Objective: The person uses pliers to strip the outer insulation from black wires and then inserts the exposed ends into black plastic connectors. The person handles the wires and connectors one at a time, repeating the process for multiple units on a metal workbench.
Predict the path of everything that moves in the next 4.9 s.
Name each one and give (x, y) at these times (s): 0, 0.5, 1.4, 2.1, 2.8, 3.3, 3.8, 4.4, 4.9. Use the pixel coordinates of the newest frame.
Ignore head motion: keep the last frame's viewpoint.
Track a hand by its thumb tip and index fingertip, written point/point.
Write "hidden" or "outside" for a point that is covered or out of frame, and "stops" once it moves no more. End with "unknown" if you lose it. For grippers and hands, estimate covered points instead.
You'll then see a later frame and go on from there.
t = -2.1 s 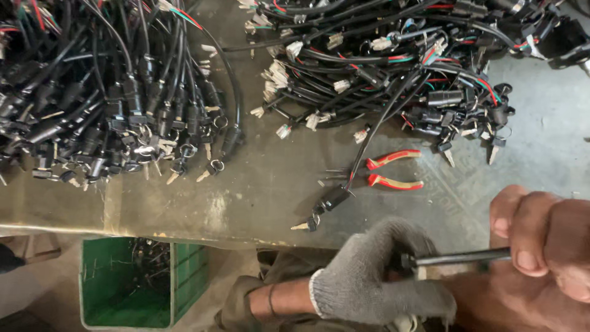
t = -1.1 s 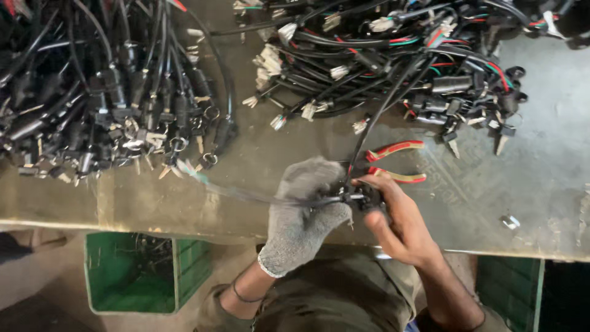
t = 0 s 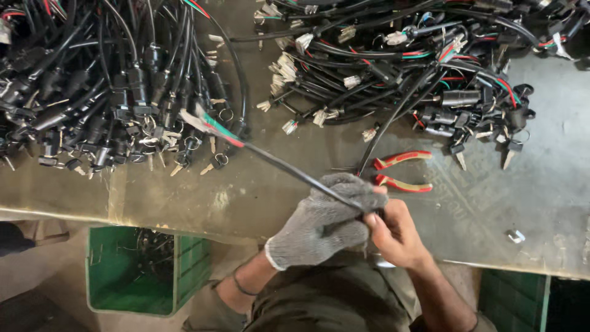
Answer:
red and yellow needle-nose pliers: (385, 172) (385, 172) (404, 215) (378, 211) (371, 219) (392, 218) (451, 183) (463, 177) (463, 177)
black key switch with cable: (312, 183) (352, 148) (410, 177) (398, 161) (411, 155) (409, 189) (183, 84) hidden hidden
black key switch with cable: (378, 136) (378, 136) (378, 136) (378, 136) (378, 136) (378, 136) (378, 136) (408, 195) (389, 209)
left hand: (367, 238)/(382, 206) (370, 219)/(374, 196) (357, 218)/(373, 192) (357, 232)/(349, 182) (234, 189)/(233, 171) (179, 190)/(172, 213) (178, 191)/(178, 211) (177, 191)/(182, 196) (178, 186)/(183, 206)
right hand: (370, 224)/(360, 207) (376, 214)/(378, 192) (396, 213)/(398, 202) (366, 214)/(376, 195) (357, 225)/(371, 211) (375, 217)/(382, 201) (432, 182)/(458, 175) (421, 196)/(399, 176) (390, 232)/(389, 225)

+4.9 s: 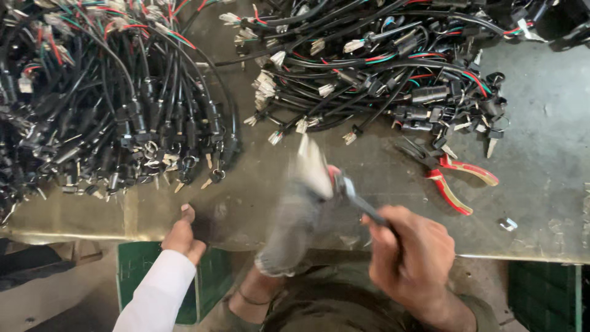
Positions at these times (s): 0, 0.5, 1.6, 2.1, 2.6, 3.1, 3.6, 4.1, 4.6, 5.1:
red and yellow needle-nose pliers: (442, 172) (442, 172) (442, 172) (442, 172) (442, 172) (442, 172) (442, 172) (436, 174) (368, 207) (370, 212)
black key switch with cable: (364, 207) (391, 222) (306, 214) (300, 199) (324, 164) (301, 177) (349, 150) (372, 166) (399, 183) (404, 179)
left hand: (185, 202)/(193, 219) (187, 200)/(193, 221) (189, 201)/(192, 222) (188, 203)/(189, 225) (187, 205)/(185, 230) (189, 206)/(191, 230) (189, 206)/(188, 230) (189, 206)/(196, 230) (187, 204)/(187, 229) (187, 206)/(191, 228)
right hand: (366, 230)/(365, 223) (387, 235)/(390, 213) (367, 214)/(362, 191) (363, 225)/(359, 200) (356, 215)/(351, 199) (357, 228)/(346, 220) (366, 214)/(365, 199) (421, 186)/(457, 175) (367, 217)/(365, 197) (357, 216)/(367, 204)

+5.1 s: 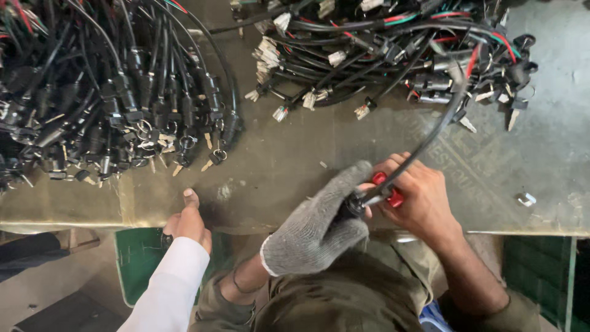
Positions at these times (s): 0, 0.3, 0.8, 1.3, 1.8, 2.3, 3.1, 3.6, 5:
red and yellow needle-nose pliers: (385, 190) (379, 195) (378, 203) (378, 201) (376, 170) (398, 136) stops
black key switch with cable: (415, 155) (410, 134) (418, 152) (423, 171) (395, 127) hidden hidden hidden hidden
black key switch with cable: hidden hidden hidden hidden hidden hidden (477, 28) (480, 32) (417, 200)
left hand: (187, 189)/(192, 211) (188, 186)/(184, 212) (190, 186)/(184, 214) (190, 188)/(186, 216) (193, 189)/(195, 213) (370, 254)/(368, 203) (223, 293)/(227, 259) (250, 286)/(248, 254) (340, 208)/(346, 173)
right hand: (370, 194)/(381, 181) (369, 201)/(375, 181) (370, 199)/(378, 190) (366, 199)/(376, 190) (368, 175)/(382, 155) (517, 155)/(511, 126) (467, 40)/(471, 28) (470, 36)/(476, 26) (393, 215)/(382, 199)

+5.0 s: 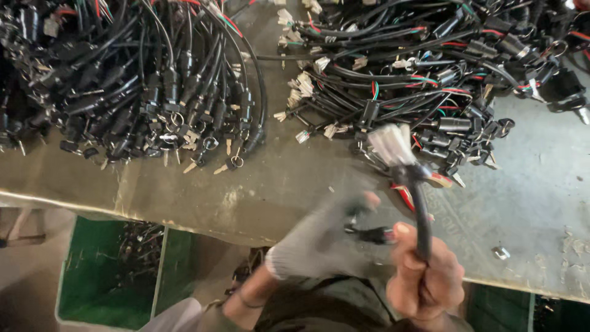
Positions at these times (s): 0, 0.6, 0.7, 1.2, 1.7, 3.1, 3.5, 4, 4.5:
red and yellow needle-nose pliers: (404, 183) (404, 183) (404, 183) (404, 183) (404, 183) (404, 183) (404, 183) (403, 179) (390, 211)
black key switch with cable: (421, 235) (393, 232) (426, 250) (365, 206) (319, 205) (318, 180) (301, 199) (332, 140) (388, 152)
left hand: (355, 229)/(360, 201) (365, 246)/(377, 223) (394, 275)/(401, 254) (348, 215)/(364, 217) (347, 220)/(341, 201) (350, 214)/(362, 192) (343, 215)/(349, 208) (334, 188)/(343, 174) (359, 220)/(364, 192)
right hand: (394, 248)/(386, 232) (413, 221)/(396, 212) (442, 223)/(445, 214) (429, 166)/(414, 154) (375, 216)/(370, 191) (349, 226)/(344, 220) (348, 241)/(336, 224) (372, 205)/(405, 176) (373, 212)/(378, 202)

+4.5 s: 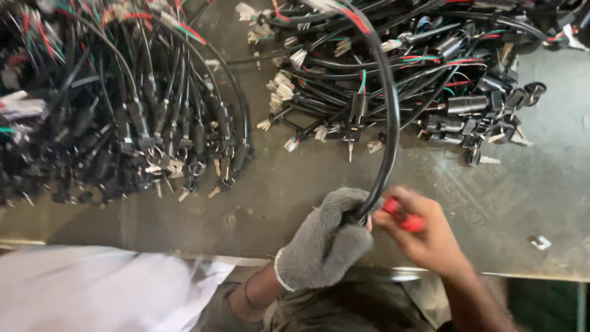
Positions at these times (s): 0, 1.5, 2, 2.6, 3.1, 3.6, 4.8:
red and yellow needle-nose pliers: (402, 214) (387, 216) (391, 223) (392, 210) (384, 201) (402, 186) (402, 186)
black key switch with cable: (389, 152) (413, 156) (415, 180) (416, 168) (402, 158) hidden (185, 113)
black key switch with cable: hidden hidden hidden hidden hidden (450, 38) (355, 217)
left hand: (365, 236)/(367, 202) (355, 218)/(355, 193) (368, 257)/(379, 207) (370, 254)/(372, 193) (340, 216)/(328, 173) (333, 192)/(315, 152) (308, 205)/(321, 199)
right hand: (385, 212)/(388, 199) (378, 218)/(390, 208) (373, 218)/(378, 201) (377, 216)/(380, 191) (375, 208)/(392, 189) (441, 47)/(446, 34) (362, 238)/(355, 223)

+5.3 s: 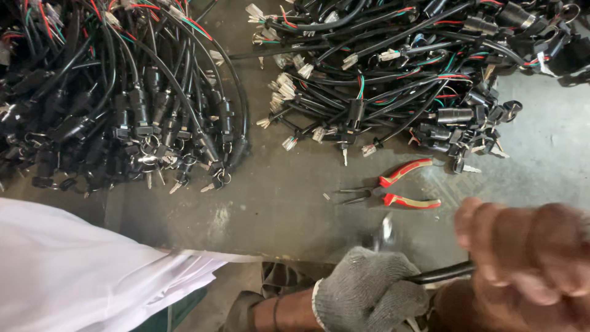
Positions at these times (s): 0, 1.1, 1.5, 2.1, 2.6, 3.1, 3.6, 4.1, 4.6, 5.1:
red and yellow needle-nose pliers: (389, 190) (389, 190) (389, 190) (389, 190) (389, 190) (389, 190) (423, 216) (378, 213) (376, 219) (372, 216)
black key switch with cable: (442, 274) (308, 206) (308, 193) (335, 180) (306, 230) (324, 147) (395, 166) (404, 172) (383, 160) (392, 155)
left hand: (422, 314)/(415, 302) (358, 222)/(344, 195) (361, 217)/(350, 194) (357, 224)/(357, 190) (354, 263)/(359, 243) (337, 208)/(343, 189) (350, 227)/(363, 203) (350, 238)/(351, 187) (354, 231)/(344, 188) (354, 233)/(350, 185)
right hand: (561, 277)/(483, 228) (372, 215)/(361, 193) (366, 221)/(362, 193) (362, 221)/(350, 219) (359, 258)/(354, 248) (353, 237)/(370, 186) (381, 216)/(380, 201) (358, 208)/(375, 202) (370, 224)/(379, 212) (359, 225)/(371, 210)

